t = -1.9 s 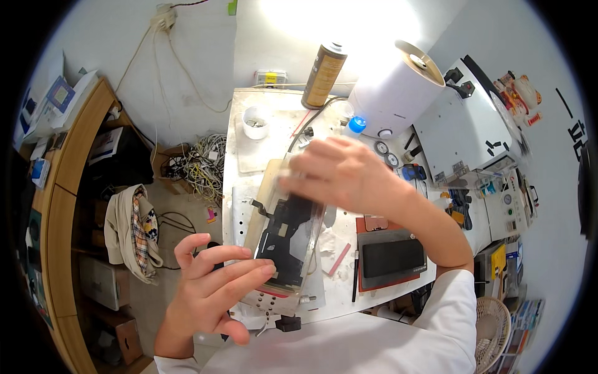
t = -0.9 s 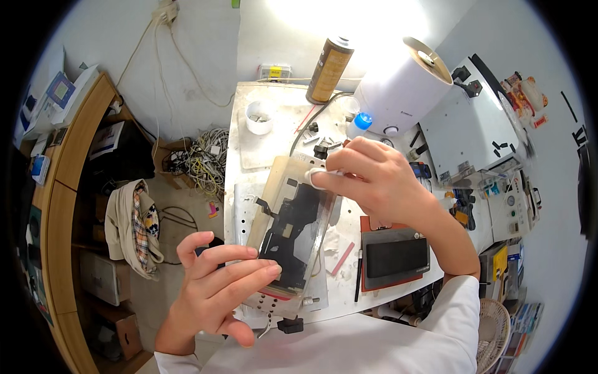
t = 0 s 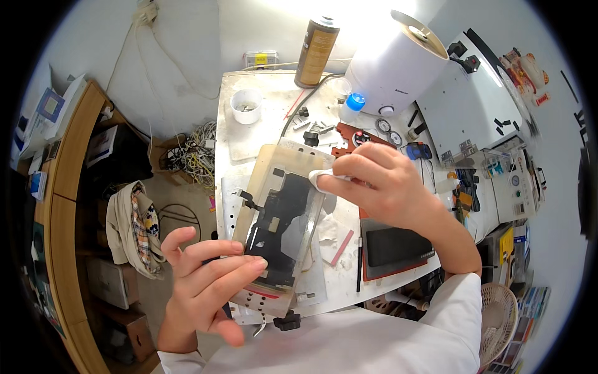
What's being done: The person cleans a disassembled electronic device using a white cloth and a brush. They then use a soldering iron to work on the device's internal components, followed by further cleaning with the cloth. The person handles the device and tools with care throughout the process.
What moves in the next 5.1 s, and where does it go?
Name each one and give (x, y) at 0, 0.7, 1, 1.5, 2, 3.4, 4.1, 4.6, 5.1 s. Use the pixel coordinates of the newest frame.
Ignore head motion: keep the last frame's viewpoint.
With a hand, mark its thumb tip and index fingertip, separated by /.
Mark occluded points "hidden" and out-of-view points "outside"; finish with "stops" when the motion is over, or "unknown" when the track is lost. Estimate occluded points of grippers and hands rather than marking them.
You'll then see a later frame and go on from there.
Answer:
white cleaning cloth: (319, 180) (270, 191) (270, 194) (284, 170) (351, 131) (257, 267) (259, 242) (298, 255) (280, 274)
black phone screen panel: (283, 224) (274, 240) (273, 243) (275, 232) (275, 230) (267, 234) stops
left hand: (248, 351)/(253, 265) (241, 351)/(251, 257) (239, 351)/(252, 257) (241, 350)/(254, 256) (218, 343)/(233, 255) (223, 304)/(222, 239) (228, 266)/(216, 234) (219, 260)/(213, 229) (219, 259)/(212, 230)
right hand: (350, 189)/(328, 184) (307, 200)/(280, 191) (308, 201)/(281, 195) (313, 177)/(289, 168) (361, 147)/(346, 132) (295, 268)/(265, 267) (290, 247)/(260, 242) (320, 259)/(294, 260) (311, 273)/(283, 276)

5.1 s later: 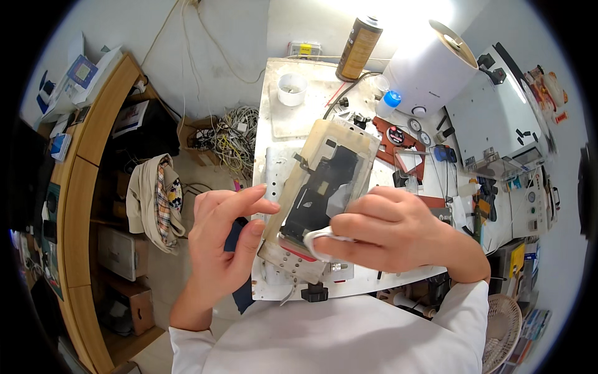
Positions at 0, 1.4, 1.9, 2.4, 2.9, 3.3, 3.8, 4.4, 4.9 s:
white cleaning cloth: (317, 242) (304, 196) (352, 147) (358, 167) (319, 189) (334, 170) (356, 173) (351, 182) (343, 228)
black phone screen panel: (321, 194) (321, 194) (326, 189) (330, 190) (337, 189) (335, 190) (345, 187) (352, 188) (347, 192)
left hand: (259, 221)/(259, 190) (255, 224)/(268, 197) (257, 223)/(277, 199) (256, 220)/(274, 198) (278, 233)/(283, 197) (275, 234)/(278, 197) (280, 236)/(279, 197) (275, 237)/(276, 194) (272, 238)/(274, 197)
right hand: (345, 245)/(322, 243) (339, 206)/(316, 192) (367, 163)/(348, 148) (380, 179)/(363, 166) (346, 199)/(326, 183) (352, 183)/(336, 163) (379, 181)/(358, 171) (383, 175)/(363, 162) (365, 237)/(342, 230)

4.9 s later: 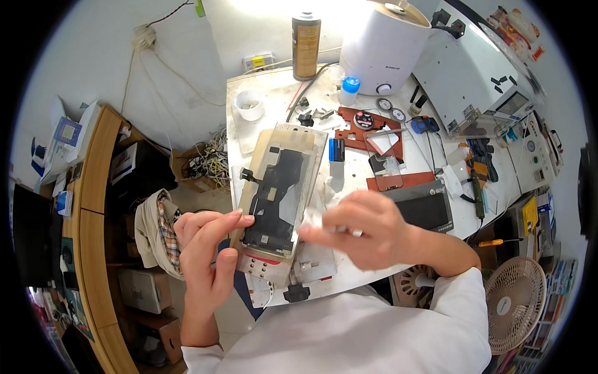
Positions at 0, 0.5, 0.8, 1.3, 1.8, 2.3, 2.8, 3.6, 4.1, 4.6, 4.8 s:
white cleaning cloth: (309, 227) (420, 177) (432, 188) (422, 192) (413, 193) hidden hidden hidden (410, 186) (433, 177) (441, 184)
black phone screen panel: (278, 196) (284, 185) (283, 187) (272, 187) (249, 191) (269, 186) (250, 175) (205, 218) (399, 274) (409, 229) (412, 222)
translucent yellowish silicone mat: (255, 185) (268, 159) (275, 146) (277, 144) (276, 148) (275, 152) (270, 120) (283, 184) (293, 187) stops
swiveling metal plate of the screen separator: (276, 211) (286, 207) stops
left hand: (233, 249)/(234, 212) (296, 232)/(259, 178) (285, 223)/(253, 169) (279, 223)/(239, 175) (259, 201)/(235, 175) (269, 223)/(238, 166) (265, 223)/(213, 148) (137, 244)/(215, 182) (386, 285)/(396, 271) (406, 205)/(390, 217) (409, 204)/(386, 195)
right hand: (337, 232)/(306, 230) (430, 177)/(423, 164) (438, 188)/(433, 177) (428, 194)/(424, 183) (418, 196)/(416, 183) (289, 122)/(286, 115) (282, 108)/(267, 98) (307, 126)/(294, 123) (421, 190)/(420, 181) (444, 169)/(443, 168) (450, 177)/(448, 176)

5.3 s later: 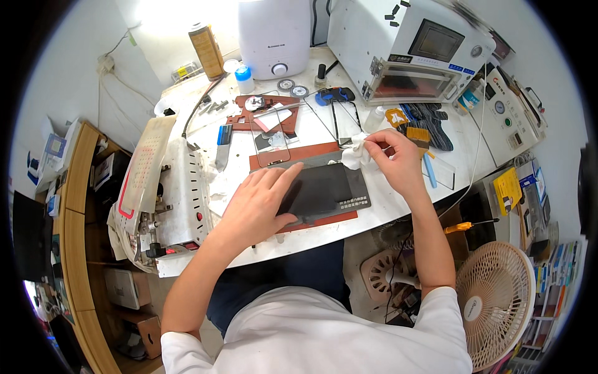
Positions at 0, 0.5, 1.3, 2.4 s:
white cleaning cloth: (355, 152) (366, 150) (365, 143) (295, 227)
left hand: (293, 224)/(300, 167) (287, 218)/(286, 160) (289, 222)/(280, 168) (276, 230)/(290, 217)
right hand: (366, 145)/(367, 142) (375, 140)/(376, 137) (374, 133)/(375, 132) (315, 240)/(297, 231)

